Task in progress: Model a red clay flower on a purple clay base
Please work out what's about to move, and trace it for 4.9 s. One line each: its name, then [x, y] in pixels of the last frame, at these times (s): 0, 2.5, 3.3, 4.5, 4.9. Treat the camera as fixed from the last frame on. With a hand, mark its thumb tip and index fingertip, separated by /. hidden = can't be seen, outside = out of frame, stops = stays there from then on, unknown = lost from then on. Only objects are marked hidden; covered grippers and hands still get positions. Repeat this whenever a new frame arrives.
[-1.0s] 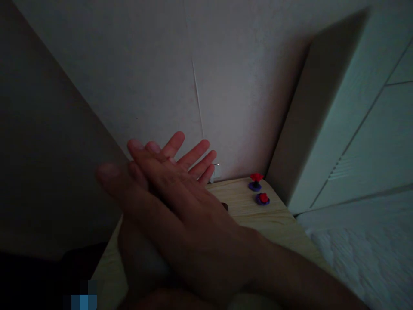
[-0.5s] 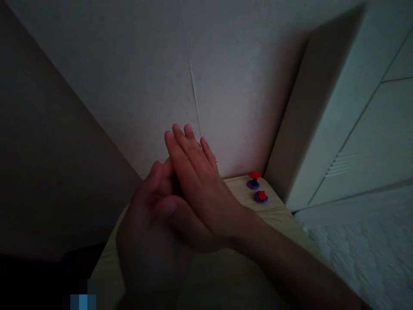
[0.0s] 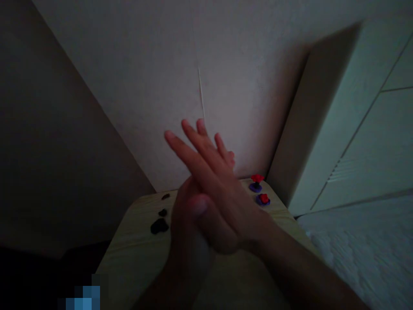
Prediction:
small brown clay piece: hidden [234, 170] [203, 160] [202, 158] [205, 173]
left hand: [210, 173]/[224, 164] [238, 175]/[242, 159] [205, 168]/[203, 152] [205, 165]/[204, 151] [209, 180]/[204, 168]
right hand: [184, 216]/[167, 139] [247, 154]/[224, 106] [200, 169]/[196, 148] [208, 164]/[206, 151] [207, 185]/[212, 170]

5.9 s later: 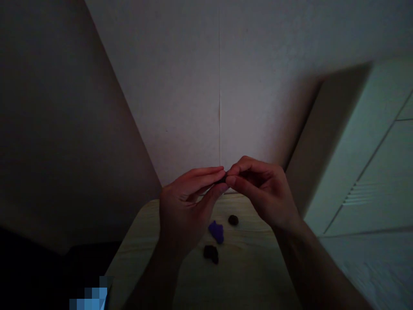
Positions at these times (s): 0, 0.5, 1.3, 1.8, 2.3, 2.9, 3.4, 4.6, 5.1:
small brown clay piece: [225, 177] [224, 176] [217, 173] [218, 173] [218, 173] [223, 177] [219, 174] [220, 168] [217, 171]
left hand: [227, 185]/[230, 175] [221, 181]/[226, 174] [217, 184]/[220, 180] [218, 179]/[214, 175] [213, 177]/[210, 171] [221, 181]/[216, 174] [214, 174]/[208, 171] [223, 178]/[219, 160] [217, 177]/[214, 165]
right hand: [226, 180]/[230, 179] [224, 178]/[227, 182] [224, 179]/[222, 183] [221, 182]/[225, 180] [218, 183]/[217, 165] [228, 178]/[223, 175] [222, 181]/[219, 171] [225, 172]/[223, 155] [224, 184]/[223, 174]

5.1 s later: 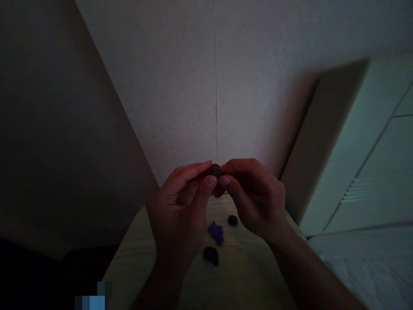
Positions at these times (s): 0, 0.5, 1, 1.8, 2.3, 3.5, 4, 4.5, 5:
left hand: [214, 177]/[212, 164] [212, 175]/[205, 158] [213, 176]/[206, 158] [218, 183]/[220, 168] [218, 178]/[219, 174] [210, 175]/[211, 165] [216, 175]/[215, 165] [210, 171]/[208, 166] [216, 175]/[212, 162]
right hand: [222, 184]/[220, 174] [216, 184]/[213, 177] [216, 176]/[215, 169] [222, 171]/[224, 170] [220, 174]/[222, 172] [215, 185]/[220, 163] [212, 184]/[208, 168] [218, 178]/[216, 161] [225, 173]/[221, 165]

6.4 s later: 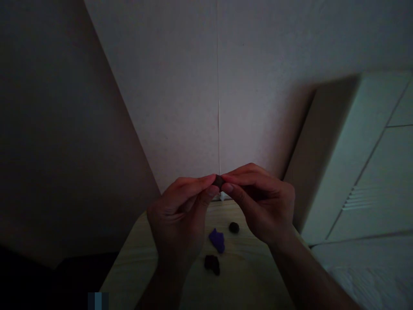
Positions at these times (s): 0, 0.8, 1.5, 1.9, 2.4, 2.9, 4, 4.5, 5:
small brown clay piece: [219, 182] [217, 183] [219, 179] [220, 180] [216, 181] [218, 179] [220, 194] [224, 249] [223, 264]
left hand: [216, 187]/[216, 180] [215, 184]/[215, 179] [228, 188]/[220, 166] [224, 185]/[220, 172] [214, 182]/[213, 173] [217, 183]/[218, 172] [218, 190]/[221, 189] [225, 250]/[224, 240] [223, 262]/[224, 258]
right hand: [223, 187]/[223, 181] [219, 193]/[211, 184] [222, 184]/[220, 169] [222, 185]/[225, 178] [216, 194]/[216, 178] [221, 189]/[220, 172] [219, 205]/[215, 200] [225, 257]/[218, 249] [225, 274]/[216, 261]

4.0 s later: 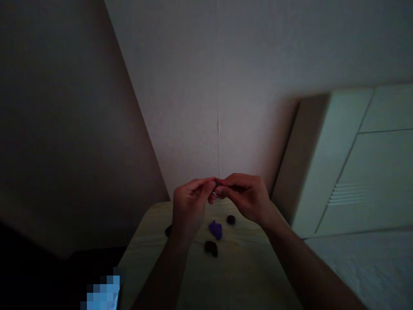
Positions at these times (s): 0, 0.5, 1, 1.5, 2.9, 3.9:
small brown clay piece: [217, 184] [221, 233] [220, 245] [220, 244] [218, 240] [219, 240]
left hand: [216, 181]/[218, 182] [222, 232]/[222, 227] [220, 244]/[221, 241] [217, 246]/[215, 237] [218, 241]/[214, 233] [217, 243]/[216, 235]
right hand: [216, 192]/[214, 189] [222, 238]/[216, 232] [221, 252]/[214, 242] [220, 252]/[216, 237] [220, 249]/[218, 239] [221, 247]/[217, 239]

